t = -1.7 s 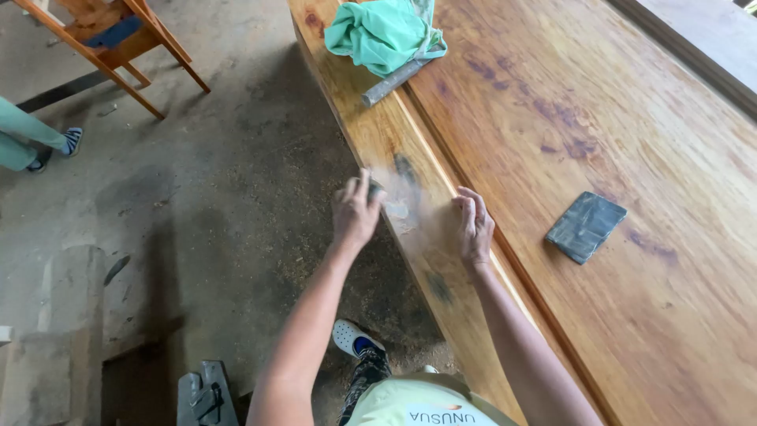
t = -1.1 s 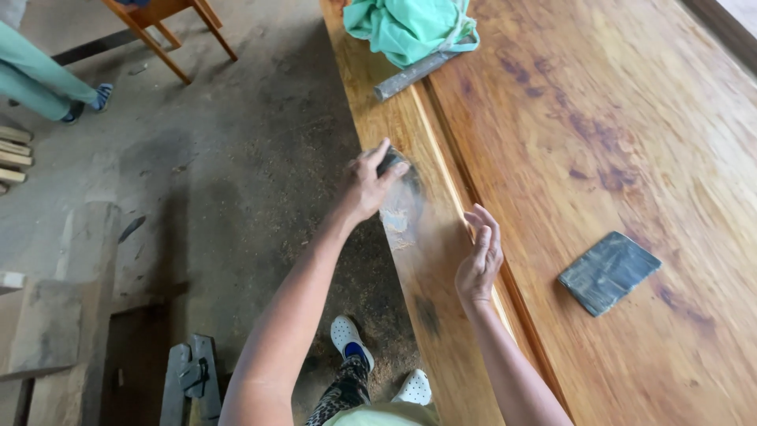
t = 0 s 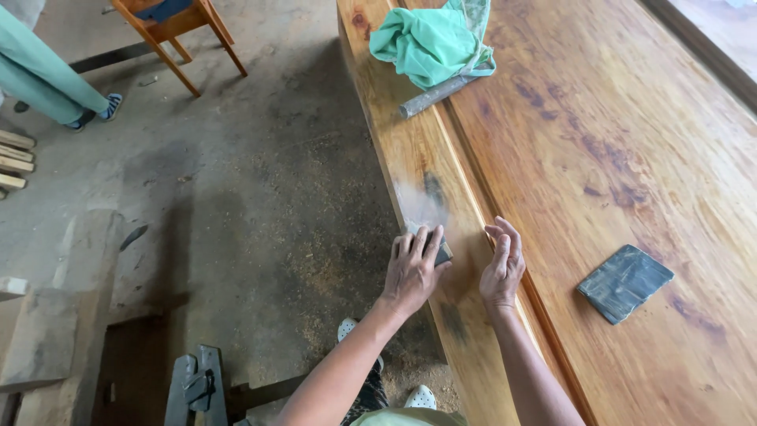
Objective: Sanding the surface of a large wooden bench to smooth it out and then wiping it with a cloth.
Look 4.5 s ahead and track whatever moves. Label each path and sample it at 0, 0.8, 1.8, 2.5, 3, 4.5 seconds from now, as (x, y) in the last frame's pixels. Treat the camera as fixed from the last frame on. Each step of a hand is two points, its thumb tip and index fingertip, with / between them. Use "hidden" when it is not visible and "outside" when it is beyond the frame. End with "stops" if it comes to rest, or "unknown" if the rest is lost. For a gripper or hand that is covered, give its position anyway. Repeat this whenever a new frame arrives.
small sandpaper-wrapped sanding block: (435, 250) (406, 204) (418, 217) (427, 236) (326, 229) (332, 251)
left hand: (449, 262)/(441, 226) (419, 211)/(407, 180) (430, 225)/(420, 194) (439, 246)/(434, 214) (330, 214)/(323, 211) (336, 239)/(331, 229)
right hand: (507, 234)/(495, 218) (504, 235)/(495, 219) (504, 234)/(498, 219) (499, 234)/(492, 218) (416, 291)/(429, 258) (420, 290)/(425, 253)

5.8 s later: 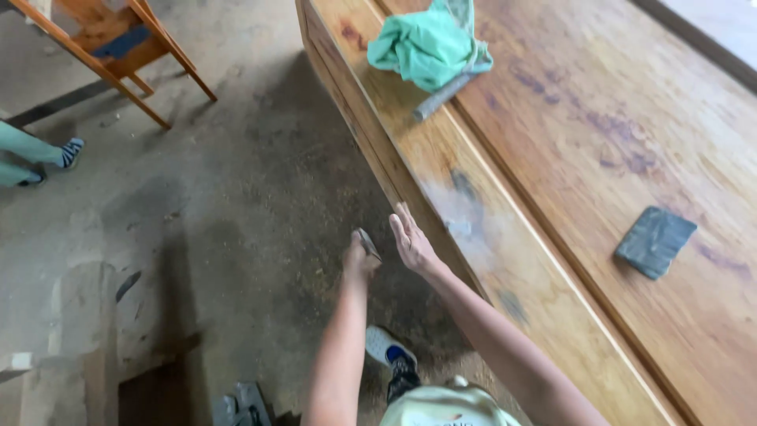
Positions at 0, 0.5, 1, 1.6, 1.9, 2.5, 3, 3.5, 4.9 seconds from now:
small sandpaper-wrapped sanding block: (369, 245) (368, 228) (461, 254) (454, 189) (456, 225) (449, 212) (447, 209) (440, 202) (442, 204)
left hand: (354, 230)/(364, 240) (362, 213)/(364, 219) (474, 255)/(458, 229) (466, 200)/(454, 175) (471, 234)/(459, 208) (462, 220)/(450, 193) (459, 219)/(447, 192) (454, 208)/(442, 184) (458, 212)/(446, 186)
right hand: (393, 217)/(395, 202) (448, 247)/(474, 217) (500, 242)/(498, 217) (533, 223)/(523, 207) (537, 221)/(527, 206) (539, 220)/(528, 206) (539, 219)/(528, 205) (534, 221)/(528, 206) (532, 222)/(528, 205)

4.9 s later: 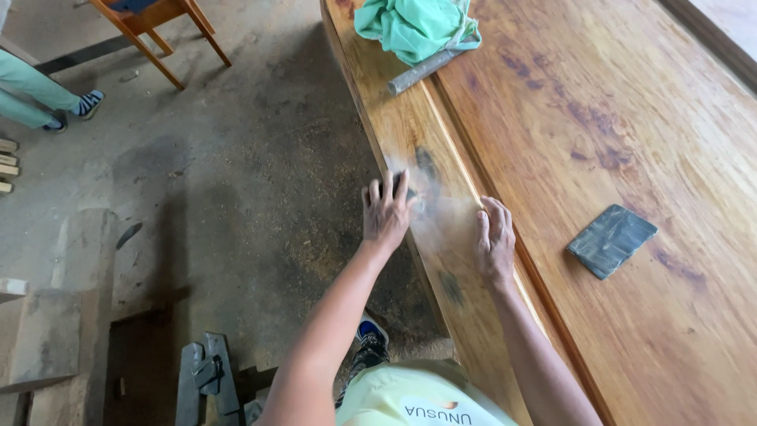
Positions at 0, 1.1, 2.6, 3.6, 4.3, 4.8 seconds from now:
small sandpaper-wrapped sanding block: (402, 188) (411, 210) (412, 202) (411, 187) (407, 209) (406, 209)
left hand: (417, 198)/(407, 170) (422, 222)/(414, 192) (423, 212)/(416, 185) (423, 197)/(415, 170) (418, 221)/(410, 191) (414, 222)/(407, 194)

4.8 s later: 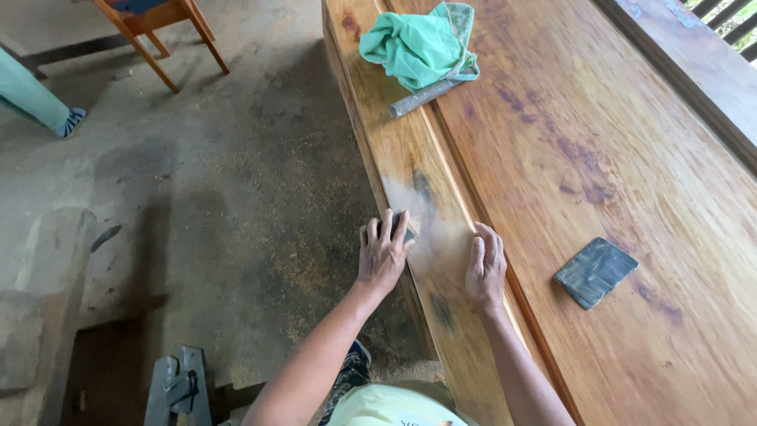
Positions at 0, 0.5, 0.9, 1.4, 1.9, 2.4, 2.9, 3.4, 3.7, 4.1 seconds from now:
small sandpaper-wrapped sanding block: (403, 227) (404, 230) (409, 225) (407, 230) (405, 229) (405, 226) (403, 221) (399, 212) (396, 225) (391, 212)
left hand: (411, 241)/(405, 212) (413, 241)/(408, 214) (416, 239)/(412, 212) (415, 243)/(410, 216) (414, 242)/(409, 214) (414, 240)/(407, 213) (412, 234)/(407, 206) (410, 222)/(403, 196) (407, 232)/(399, 205) (402, 218)/(395, 194)

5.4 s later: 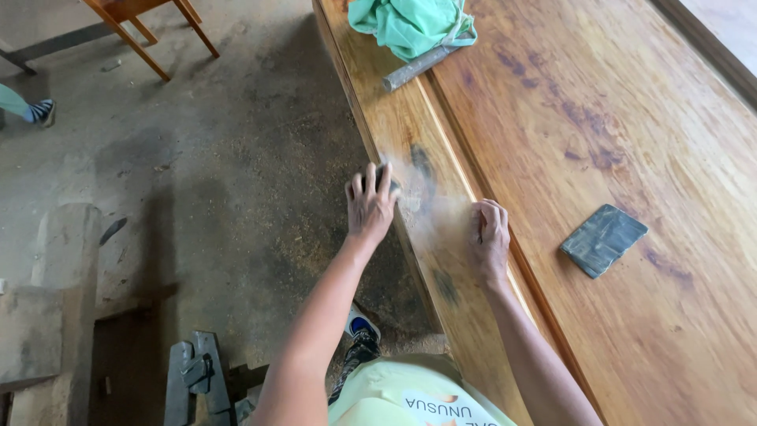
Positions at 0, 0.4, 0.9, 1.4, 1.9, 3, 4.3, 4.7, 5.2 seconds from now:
small sandpaper-wrapped sanding block: (386, 181) (395, 195) (391, 184) (399, 177) (406, 187) (404, 203) (403, 207) (401, 211) (402, 204)
left hand: (398, 189)/(389, 164) (407, 203)/(400, 178) (405, 194)/(397, 169) (411, 187)/(405, 161) (420, 198)/(410, 169) (417, 212)/(409, 185) (414, 216)/(405, 188) (412, 222)/(404, 193) (412, 215)/(404, 188)

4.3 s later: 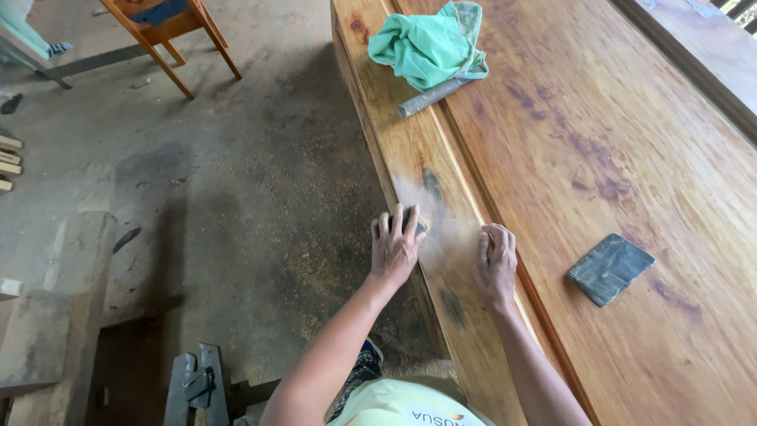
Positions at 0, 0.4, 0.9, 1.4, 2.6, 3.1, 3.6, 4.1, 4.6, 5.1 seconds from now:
small sandpaper-wrapped sanding block: (414, 224) (412, 227) (413, 221) (410, 219) (414, 206) (417, 212) (414, 214) (414, 222) (414, 222) (414, 213)
left hand: (424, 233)/(417, 206) (421, 238)/(415, 210) (423, 231)/(415, 205) (420, 227)/(413, 202) (424, 215)/(417, 190) (425, 224)/(419, 198) (423, 224)/(417, 198) (422, 230)/(415, 205) (424, 232)/(419, 206) (425, 220)/(418, 197)

